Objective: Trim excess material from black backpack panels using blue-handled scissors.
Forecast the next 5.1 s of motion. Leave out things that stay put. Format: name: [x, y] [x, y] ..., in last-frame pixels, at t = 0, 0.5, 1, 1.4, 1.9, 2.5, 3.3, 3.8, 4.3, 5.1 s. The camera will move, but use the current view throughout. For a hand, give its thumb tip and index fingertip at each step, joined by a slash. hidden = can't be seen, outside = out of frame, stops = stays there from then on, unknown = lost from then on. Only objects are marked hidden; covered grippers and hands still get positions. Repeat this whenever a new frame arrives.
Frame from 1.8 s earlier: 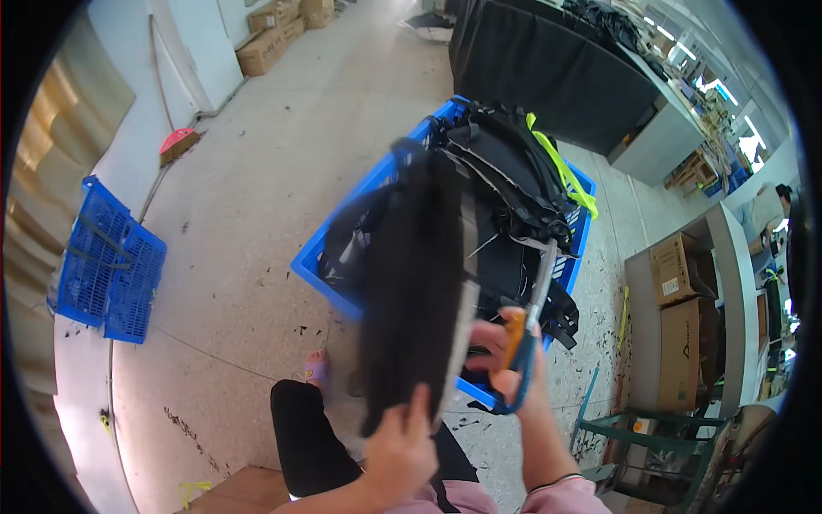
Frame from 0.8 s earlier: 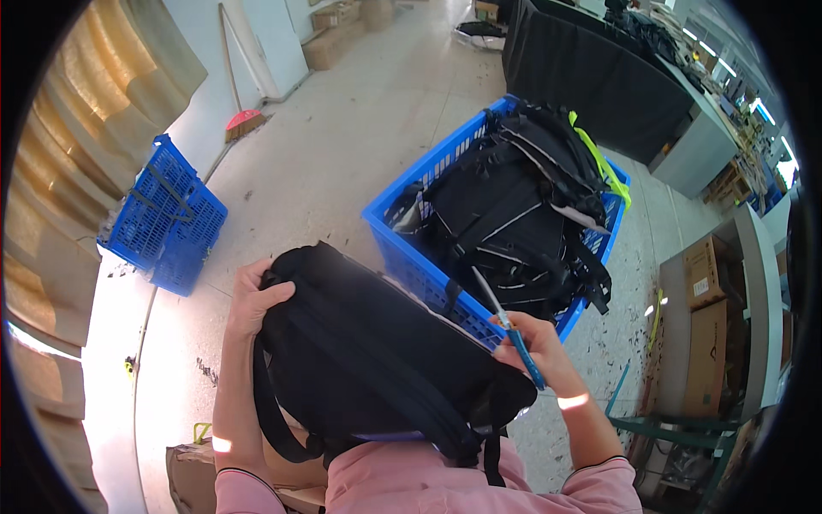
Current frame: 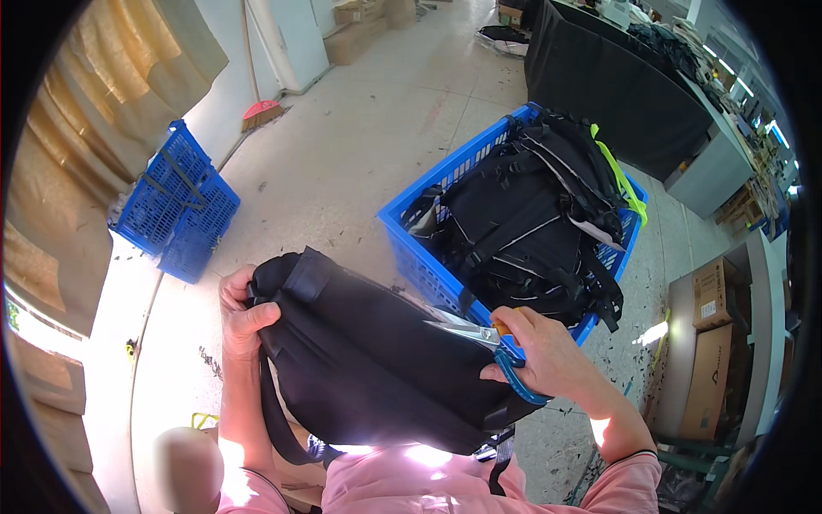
blue and yellow handled scissors: [495, 339] [481, 336] [484, 344] [479, 347] [478, 350] [475, 349] [470, 325] [472, 319] [479, 319] [500, 321]
black backpack panel: [379, 360] [370, 361] [370, 366] [374, 376] [375, 376] [380, 381] [388, 376] [391, 385] [394, 386] [423, 387]
left hand: [279, 312]/[278, 278] [272, 323]/[275, 286] [273, 326]/[280, 287] [279, 333]/[286, 294] [279, 337]/[288, 299] [282, 341]/[292, 301] [313, 340]/[309, 305] [333, 348]/[328, 314] [347, 347]/[343, 311] [342, 354]/[334, 309]
right hand: [480, 378]/[499, 326] [466, 371]/[489, 321] [464, 379]/[487, 336] [458, 384]/[481, 339] [461, 392]/[481, 337] [462, 397]/[478, 326] [458, 373]/[479, 303] [463, 379]/[486, 303] [467, 365]/[496, 313] [488, 362]/[504, 312]

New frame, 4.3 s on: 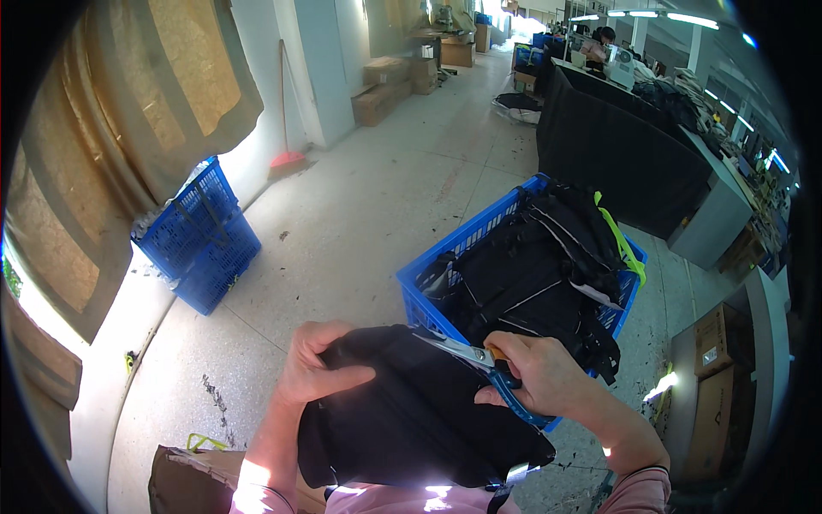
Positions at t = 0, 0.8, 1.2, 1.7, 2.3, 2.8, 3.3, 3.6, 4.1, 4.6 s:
blue and yellow handled scissors: [483, 360] [501, 363] [546, 390] [542, 443] [461, 352] [623, 345] [536, 422] [563, 430] [544, 393] [547, 403]
black backpack panel: [408, 411] [433, 415] [401, 406] [379, 412] [436, 396] [471, 327] [409, 343] [416, 413] [426, 422] [432, 422]
left hand: [371, 377]/[372, 346] [367, 381]/[364, 344] [299, 345]/[303, 317] [269, 333]/[272, 304] [411, 369]/[417, 338] [296, 324]/[305, 309] [322, 341]/[328, 318] [360, 391]/[352, 376] [364, 401]/[350, 381] [369, 397]/[363, 383]
right hand: [471, 397]/[498, 357] [489, 395]/[505, 357] [529, 419]/[529, 381] [522, 470]/[534, 427] [454, 376]/[498, 315] [562, 348]/[591, 312] [497, 418]/[494, 402] [538, 443]/[548, 413] [531, 423]/[542, 378] [535, 429]/[546, 395]

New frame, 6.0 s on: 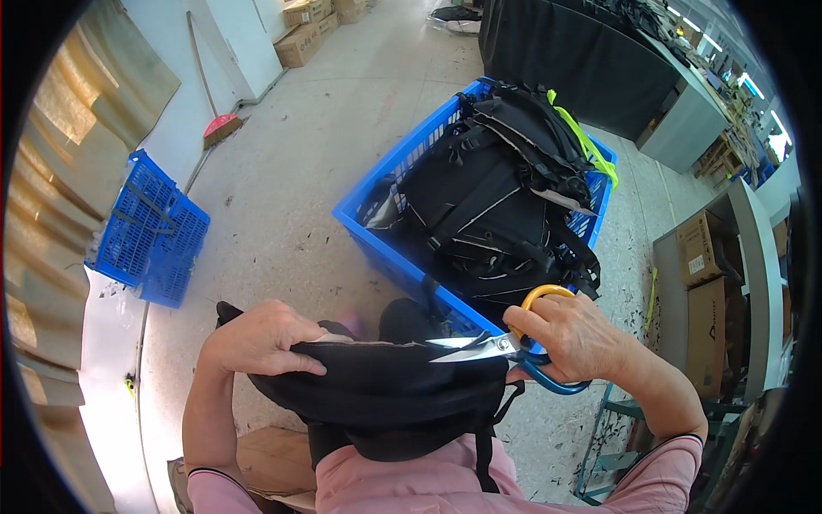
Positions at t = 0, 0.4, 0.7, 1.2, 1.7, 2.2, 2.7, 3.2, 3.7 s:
blue and yellow handled scissors: [511, 344] [507, 319] [470, 329] [487, 316] [467, 337] [460, 360] [440, 378] [415, 384] [400, 389]
black backpack panel: [383, 389] [376, 385] [370, 383] [365, 381] [357, 393] [344, 408] [334, 419] [324, 425] [318, 428]
left hand: [323, 374]/[348, 348] [335, 370]/[361, 336] [303, 362]/[316, 323] [249, 343]/[232, 322] [245, 363]/[227, 347] [243, 391]/[220, 376] [243, 405]/[219, 392] [245, 413]/[220, 402] [250, 415]/[224, 405]
right hand: [507, 379]/[516, 329] [497, 367]/[497, 297] [463, 363]/[451, 320] [479, 379]/[475, 301] [473, 388]/[471, 327] [462, 409]/[470, 348] [445, 428]/[454, 367] [424, 437]/[430, 374] [412, 441]/[413, 381]

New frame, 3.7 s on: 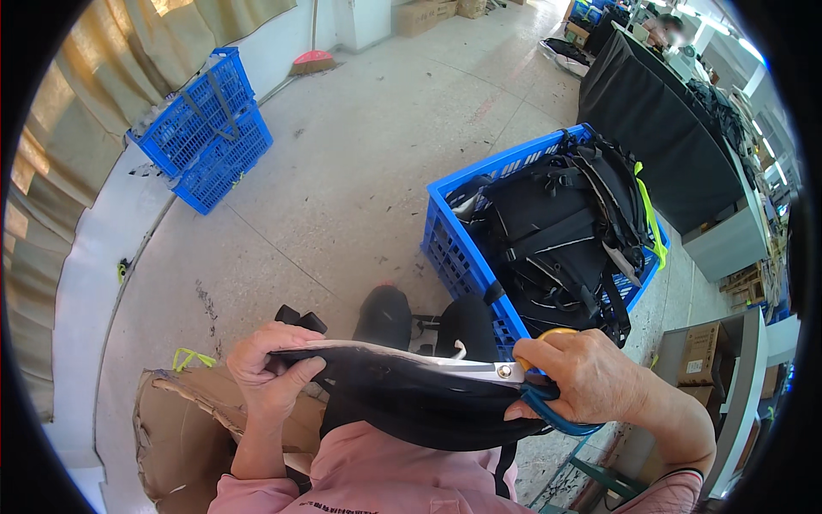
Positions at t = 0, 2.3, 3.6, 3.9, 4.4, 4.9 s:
blue and yellow handled scissors: [514, 374] [527, 217] [630, 235] [608, 219] [426, 324] [540, 331]
black backpack panel: [411, 396] [113, 463] hidden hidden hidden hidden
black backpack panel: [611, 209] hidden [606, 200] [596, 182] [464, 231] [415, 354]
left hand: [325, 364]/[300, 346] outside [410, 330]/[414, 315] [442, 313]/[435, 300] [467, 214]/[480, 188] [419, 328]/[435, 317]
right hand: [510, 425]/[526, 369] [514, 220]/[500, 200] [632, 243]/[633, 232] [607, 233]/[612, 213] [426, 336]/[442, 284] [508, 368]/[519, 325]

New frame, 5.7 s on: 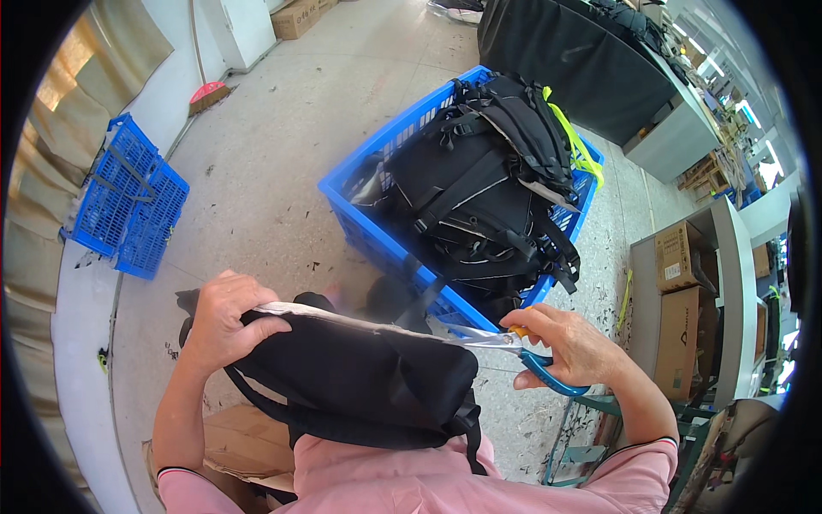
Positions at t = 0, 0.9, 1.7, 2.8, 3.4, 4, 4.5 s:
blue and yellow handled scissors: [516, 343] [506, 354] [462, 353] [431, 342] [427, 339] [416, 336] [400, 330]
black backpack panel: [353, 373] [346, 381] [335, 391] [325, 397] [330, 392] [318, 387] [315, 386]
left hand: [286, 328]/[273, 310] [277, 346]/[262, 328] [281, 359]/[265, 341] [283, 363]/[271, 350] [246, 345]/[232, 307] [232, 340]/[230, 331] unknown
right hand: [508, 393]/[507, 326] [506, 403]/[506, 349] [467, 400]/[472, 338] [437, 389]/[443, 324] [433, 382]/[443, 328] [421, 378]/[428, 322] [404, 371]/[408, 311]

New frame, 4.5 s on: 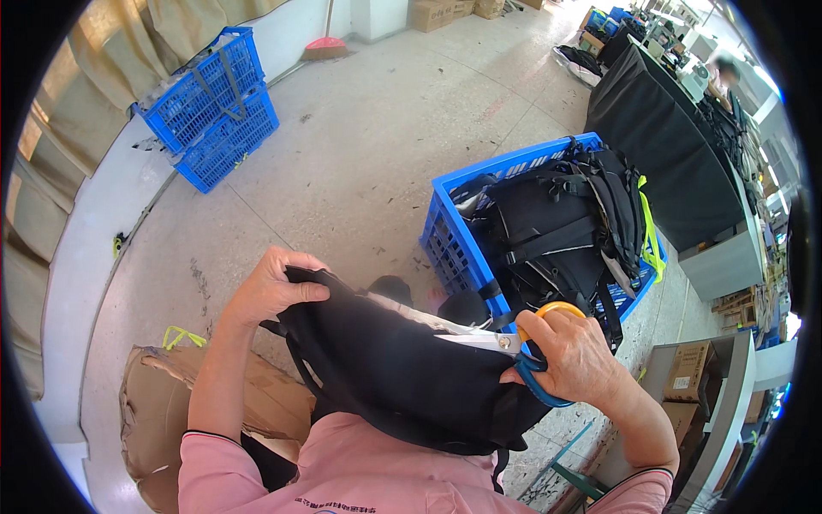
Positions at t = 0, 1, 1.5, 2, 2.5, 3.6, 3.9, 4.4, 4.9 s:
blue and yellow handled scissors: [511, 344] [492, 329] [484, 328] [480, 326] [468, 320] [505, 289] [489, 324] [512, 276] [509, 276]
black backpack panel: [400, 370] [396, 365] [391, 370] [386, 369] [384, 369] [352, 277] [372, 278] [399, 286] [399, 285]
right hand: [500, 382]/[524, 331] [481, 365]/[503, 306] [472, 363]/[495, 304] [469, 359]/[491, 306] [458, 356]/[483, 306] [455, 306]/[482, 269] [458, 337]/[487, 298] [476, 311]/[516, 261] [478, 303]/[511, 275]

